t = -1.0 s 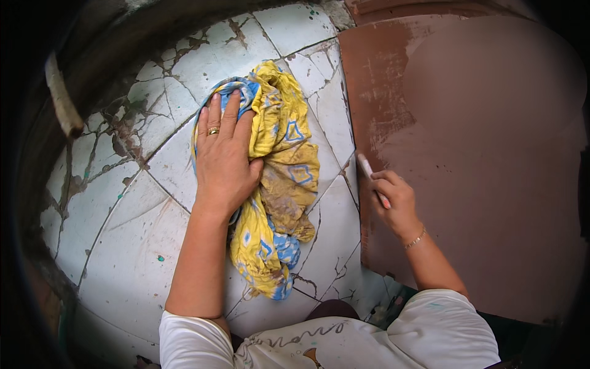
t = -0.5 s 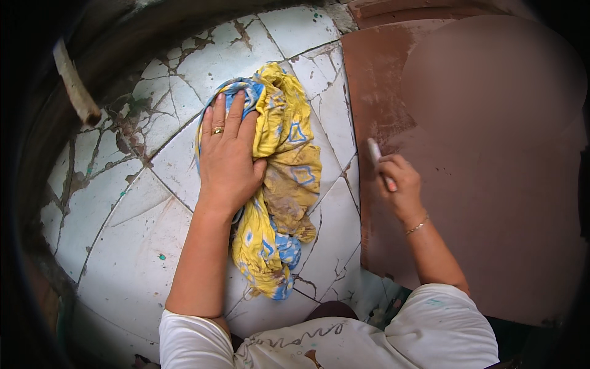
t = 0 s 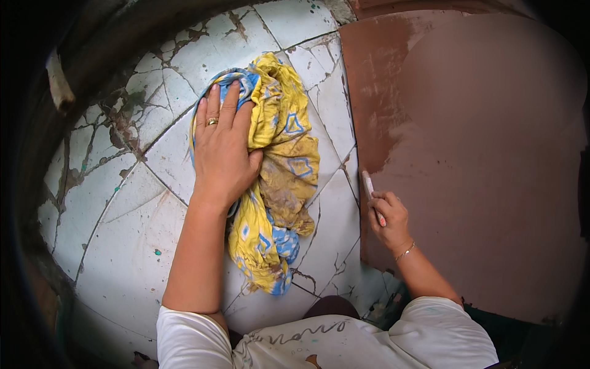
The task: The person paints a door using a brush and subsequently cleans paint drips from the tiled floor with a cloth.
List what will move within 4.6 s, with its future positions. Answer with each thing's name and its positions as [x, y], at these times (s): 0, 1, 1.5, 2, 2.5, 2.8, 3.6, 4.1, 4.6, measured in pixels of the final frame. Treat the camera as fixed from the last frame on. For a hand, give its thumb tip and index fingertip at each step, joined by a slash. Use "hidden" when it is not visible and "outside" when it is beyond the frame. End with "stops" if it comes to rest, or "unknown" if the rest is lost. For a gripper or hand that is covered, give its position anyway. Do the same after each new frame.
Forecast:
small paintbrush with pale handle: [372, 195] [372, 206] [378, 200] [396, 174] [405, 147] [394, 205] [373, 233] [376, 227] [381, 220]
left hand: [249, 147]/[248, 104] [238, 144]/[240, 100] [240, 146]/[243, 101] [240, 146]/[243, 103] [243, 146]/[245, 103] [237, 144]/[241, 102] stops
right hand: [374, 211]/[374, 206] [379, 223]/[379, 218] [381, 216]/[382, 212] [400, 194]/[399, 189] [409, 164]/[410, 158] [402, 225]/[401, 219] [376, 247]/[376, 242] [385, 245]/[386, 239] [391, 238]/[389, 231]

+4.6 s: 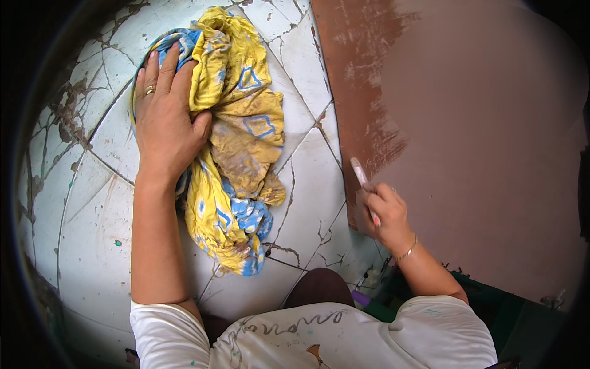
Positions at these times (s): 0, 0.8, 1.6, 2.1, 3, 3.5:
small paintbrush with pale handle: [364, 184] [359, 216] [397, 207] [403, 202] [364, 229] [369, 243]
left hand: [190, 108]/[188, 61] [187, 107]/[185, 59] [185, 106]/[183, 60] [185, 106]/[183, 60] [181, 102]/[182, 59] [179, 100]/[169, 61]
right hand: [376, 204]/[373, 197] [361, 236]/[360, 231] [392, 232]/[392, 227] [402, 221]/[402, 214] [366, 246]/[366, 241] [368, 258]/[369, 254]

